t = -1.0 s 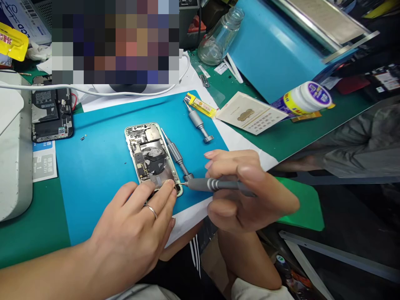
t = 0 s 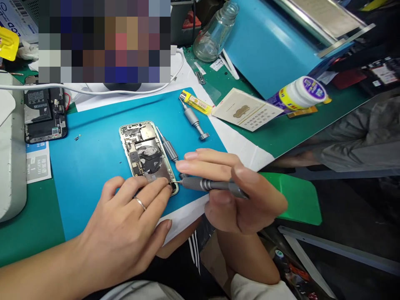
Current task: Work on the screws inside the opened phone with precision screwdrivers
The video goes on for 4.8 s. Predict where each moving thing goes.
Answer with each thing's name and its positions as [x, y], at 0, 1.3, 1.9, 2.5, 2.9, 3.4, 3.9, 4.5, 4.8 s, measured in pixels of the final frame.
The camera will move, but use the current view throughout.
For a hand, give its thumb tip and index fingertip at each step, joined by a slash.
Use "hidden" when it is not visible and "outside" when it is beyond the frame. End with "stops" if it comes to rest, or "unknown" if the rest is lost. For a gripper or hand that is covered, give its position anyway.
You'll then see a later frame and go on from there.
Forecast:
gray precision screwdriver: [206, 184] [233, 146] [233, 155] [218, 152] [206, 141] [193, 158] [187, 148] stops
white cigarette pack: [247, 111] [247, 111] [247, 111] [247, 111] [247, 111] [247, 111] [247, 111] [277, 195] outside
left hand: [167, 213]/[173, 187] [179, 271]/[212, 260] [130, 244]/[139, 209] [140, 246]/[137, 198] [139, 253]/[134, 199] [137, 246]/[134, 197] [138, 242]/[135, 195] [138, 278]/[150, 232] unknown
right hand: [216, 193]/[246, 164] [244, 138]/[263, 107] [239, 134]/[238, 112] [216, 138]/[211, 115] [193, 147]/[196, 121] [180, 152]/[175, 142] [188, 128]/[182, 125] [293, 214]/[307, 190] outside

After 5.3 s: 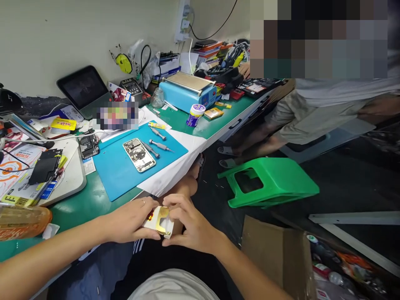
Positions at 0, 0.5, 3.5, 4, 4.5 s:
white cigarette pack: [159, 221] [159, 225] [73, 216] [66, 225] [66, 225]
left hand: [161, 242]/[160, 215] [155, 243]/[165, 218] [80, 227]/[86, 208] [135, 212]/[145, 200] [152, 203]/[159, 184]
right hand: [160, 246]/[167, 222] [174, 221]/[172, 226] unknown

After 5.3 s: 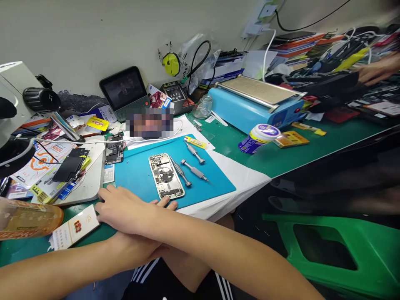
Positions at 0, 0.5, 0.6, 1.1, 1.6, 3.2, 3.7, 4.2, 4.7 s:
white cigarette pack: [75, 228] [75, 229] [77, 229] [91, 178] [109, 175] [222, 131] stops
yellow lighter: [195, 142] [195, 142] [195, 142] [195, 142] [195, 142] [208, 151] [140, 258] [133, 275] [136, 273]
left hand: [169, 248]/[176, 211] [171, 234]/[179, 210] [172, 237]/[179, 211] [169, 246]/[175, 221] [165, 246]/[179, 221] [166, 231]/[181, 214] [130, 224]/[173, 283] [125, 234]/outside [132, 231]/outside
right hand: [103, 214]/[104, 213] [93, 230]/[96, 215] [94, 229]/[97, 212] [103, 185]/[103, 176] [127, 182]/[129, 174] [210, 150]/[199, 151] [144, 243]/[119, 245] [137, 270]/[116, 235] [139, 257]/[121, 238]

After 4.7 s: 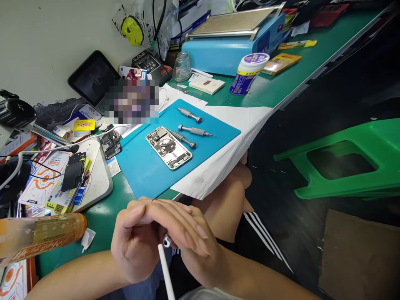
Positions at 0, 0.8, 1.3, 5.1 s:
yellow lighter: [168, 242] [165, 234] [167, 232] outside
left hand: [144, 197]/[200, 264] [141, 207]/[200, 235] [141, 207]/[200, 232] unknown
right hand: [165, 226]/[144, 218] [167, 229]/[132, 206] [169, 216]/[137, 212] outside

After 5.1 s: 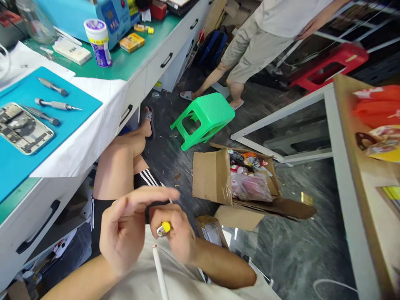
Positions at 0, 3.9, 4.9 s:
yellow lighter: [164, 228] [87, 91] [87, 91]
slim white cigarette: [160, 272] [112, 112] [123, 122]
right hand: [165, 213]/[150, 236] [136, 143]/[131, 134] [132, 140]/[137, 134]

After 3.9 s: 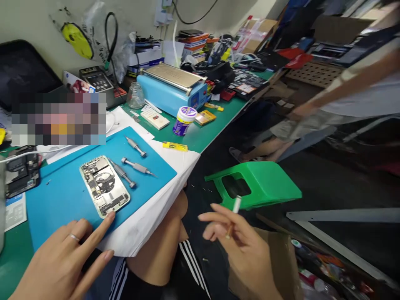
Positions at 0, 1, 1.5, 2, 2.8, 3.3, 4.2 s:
gray precision screwdriver: [138, 167] [138, 167] [136, 171] [143, 158] [141, 157] hidden hidden
slim white cigarette: [234, 216] [215, 206] [132, 153] [149, 140] [152, 147] [67, 220] hidden
right hand: [215, 228]/[209, 211] [198, 210]/[202, 201] [139, 174]/[134, 170] [140, 163]/[142, 142] [141, 165]/[141, 144] [122, 229]/[100, 227] unknown

